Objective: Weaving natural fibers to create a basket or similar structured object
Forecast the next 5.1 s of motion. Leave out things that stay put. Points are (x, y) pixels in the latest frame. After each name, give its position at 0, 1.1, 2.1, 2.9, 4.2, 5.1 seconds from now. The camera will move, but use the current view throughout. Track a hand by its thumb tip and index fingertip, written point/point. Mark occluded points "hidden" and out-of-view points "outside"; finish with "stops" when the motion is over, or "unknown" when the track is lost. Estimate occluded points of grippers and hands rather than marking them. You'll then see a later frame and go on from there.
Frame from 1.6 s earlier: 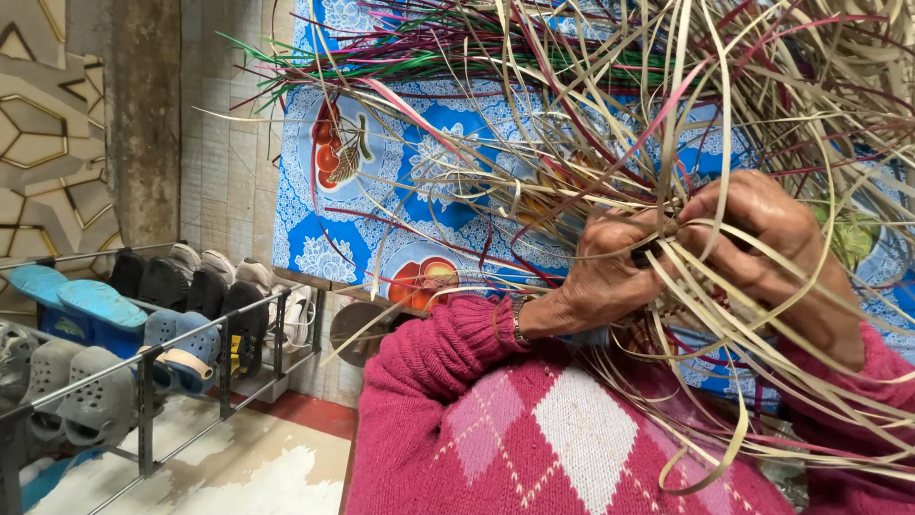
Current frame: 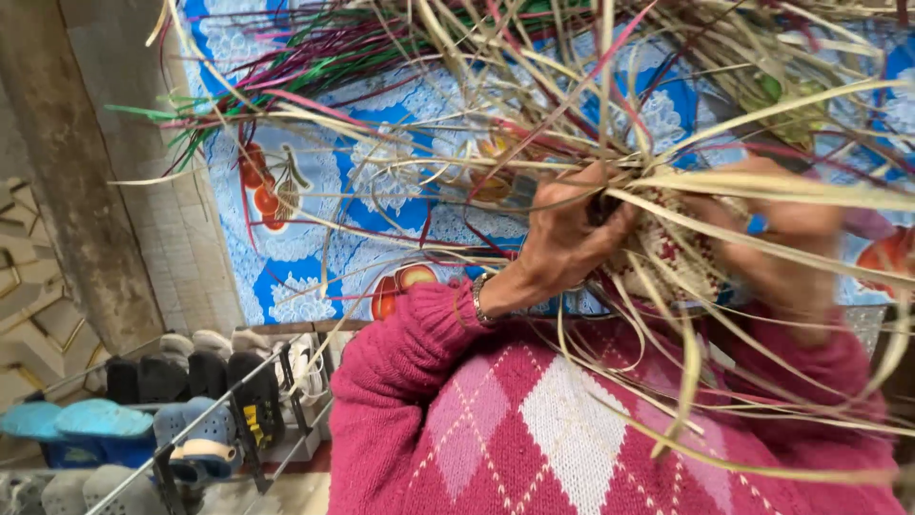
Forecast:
cream and maroon woven basket with loose strands: (669, 240) (673, 191) (661, 195) (669, 209) (644, 217) (650, 228)
left hand: (633, 202)/(623, 203) (627, 184)/(617, 191) (601, 189)/(593, 198) (602, 197)/(602, 189) (608, 205)/(587, 204) (590, 223)/(593, 214)
right hand: (705, 213)/(688, 190) (666, 331)/(644, 321) (573, 232)/(568, 223) (745, 237)/(738, 231) (651, 210)/(628, 193) (652, 207)/(633, 193)

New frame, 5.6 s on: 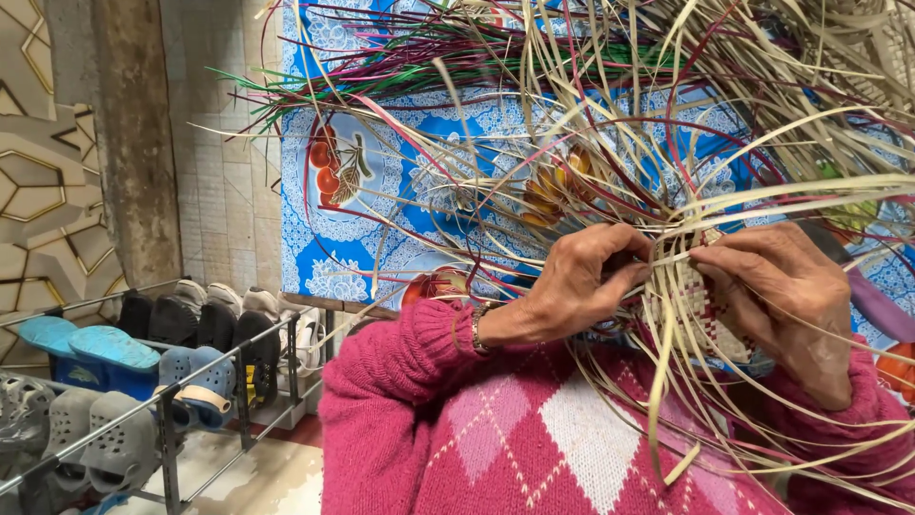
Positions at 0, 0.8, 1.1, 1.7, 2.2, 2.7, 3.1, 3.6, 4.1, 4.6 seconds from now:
cream and maroon woven basket with loose strands: (698, 293) (698, 287) (700, 284) (696, 275) (702, 289) (696, 295) (694, 293) (705, 304) (710, 300) (712, 307)
left hand: (645, 271)/(647, 263) (644, 272)/(645, 281) (647, 273)/(653, 279) (651, 274)/(671, 275) (672, 275)/(670, 278) (672, 285)/(664, 275) (674, 266)/(681, 258) (678, 267)/(681, 266) (674, 275)/(686, 264) (688, 267)/(695, 259)
right hand: (703, 271)/(695, 251) (712, 262)/(710, 250) (687, 295)/(697, 253) (681, 299)/(670, 277) (686, 307)/(678, 285) (686, 276)/(685, 261) (685, 267)/(692, 259) (701, 295)/(699, 272) (705, 264)/(705, 245) (718, 291)/(712, 270)

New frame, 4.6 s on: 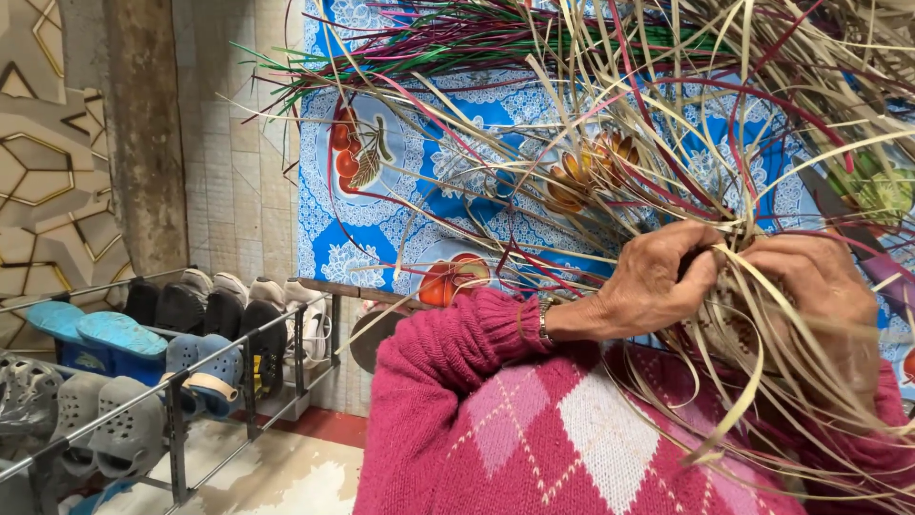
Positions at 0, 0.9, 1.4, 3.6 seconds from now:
cream and maroon woven basket with loose strands: (741, 298) (739, 297) (760, 295) (786, 231)
left hand: (716, 257)/(723, 250) (708, 253)/(734, 253) (727, 276)/(744, 243) (694, 90)/(666, 83)
right hand: (748, 281)/(743, 260) (748, 265)/(740, 260) (745, 275)/(751, 227) (814, 261)/(788, 277)

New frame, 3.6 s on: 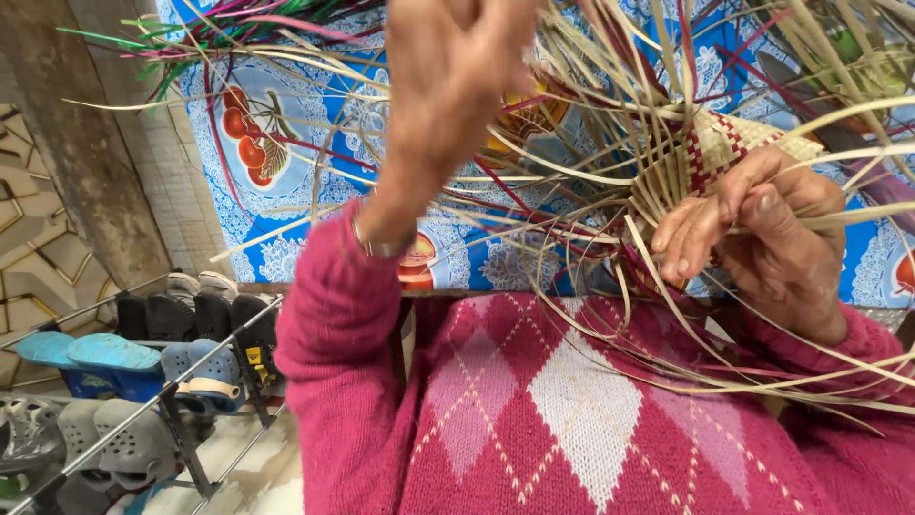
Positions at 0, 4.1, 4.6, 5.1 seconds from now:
cream and maroon woven basket with loose strands: (722, 164) (785, 100) (769, 113) (756, 106)
knife with purple handle: (846, 146) hidden hidden (833, 73)
left hand: (565, 2)/outside (738, 109)/(731, 46) (726, 64)/(723, 54) (691, 64)/(716, 53)

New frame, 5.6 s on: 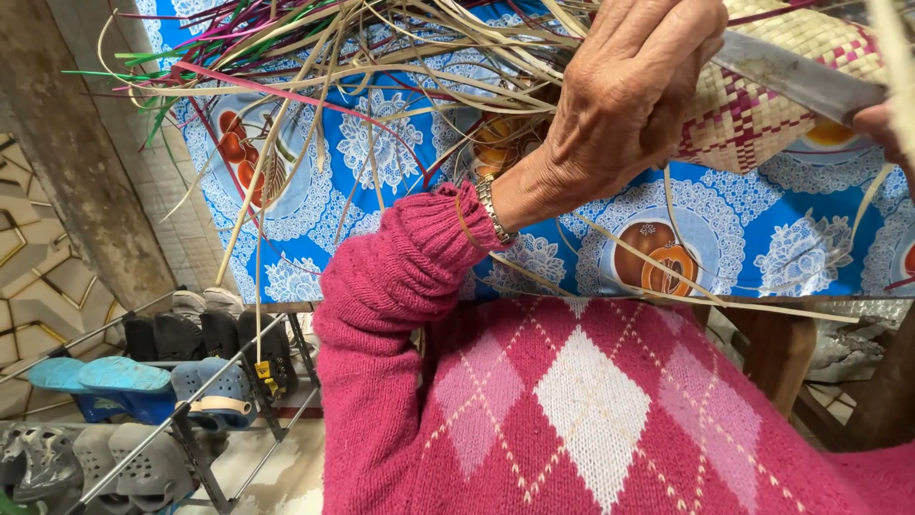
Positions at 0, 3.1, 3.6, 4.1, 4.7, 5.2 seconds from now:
cream and maroon woven basket with loose strands: (765, 97) (711, 101) (689, 99) (689, 100) (727, 90) (706, 90)
knife with purple handle: (815, 86) (737, 189) (737, 189) (737, 189) (789, 206) (748, 191)
left hand: (676, 59)/(705, 52) (678, 80)/(670, 54) (663, 71)/(656, 45) (657, 68)/(657, 56) (666, 34)/(612, 73) (619, 82)/(599, 97)
right hand: (854, 123)/outside (727, 74)/(710, 36) (691, 52)/(677, 27) (693, 60)/(671, 23) (744, 122)/(768, 49) (730, 77)/(726, 23)

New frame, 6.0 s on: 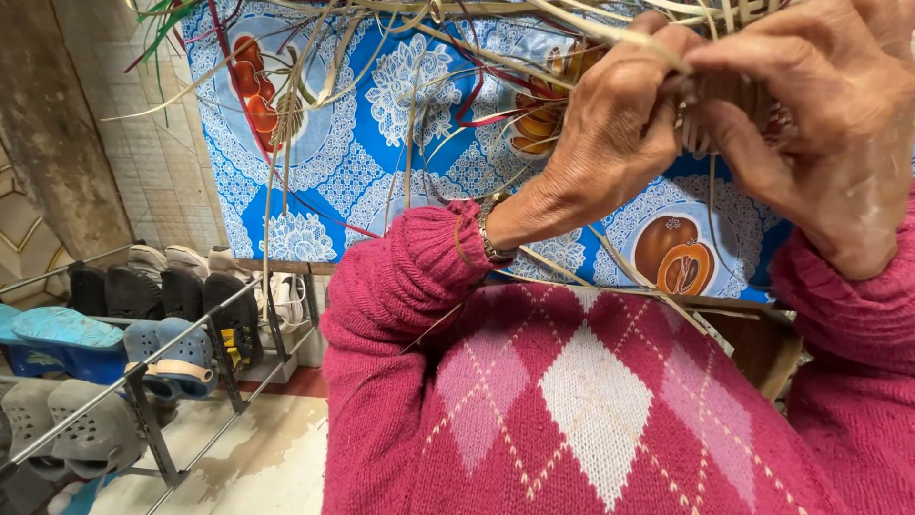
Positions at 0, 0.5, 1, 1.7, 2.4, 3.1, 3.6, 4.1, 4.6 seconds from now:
cream and maroon woven basket with loose strands: (751, 72) (801, 39) (826, 64) (845, 56) (841, 47) (837, 59) (817, 93) (842, 68) (828, 98)
left hand: (685, 89)/(706, 66) (710, 87)/(713, 87) (736, 105)/(732, 114) (750, 136)/(768, 116) (749, 105)/(769, 92) (750, 124)/(769, 97) (751, 118)/(755, 106) (768, 117)/(772, 101) (771, 103)/(767, 84)
right hand: (693, 89)/(700, 49) (696, 136)/(723, 131) (741, 140)/(766, 129) (775, 144)/(791, 151) (756, 124)/(763, 108) (802, 117)/(812, 124) (859, 151)/(818, 145) (759, 172)/(787, 155) (854, 137)/(864, 130)

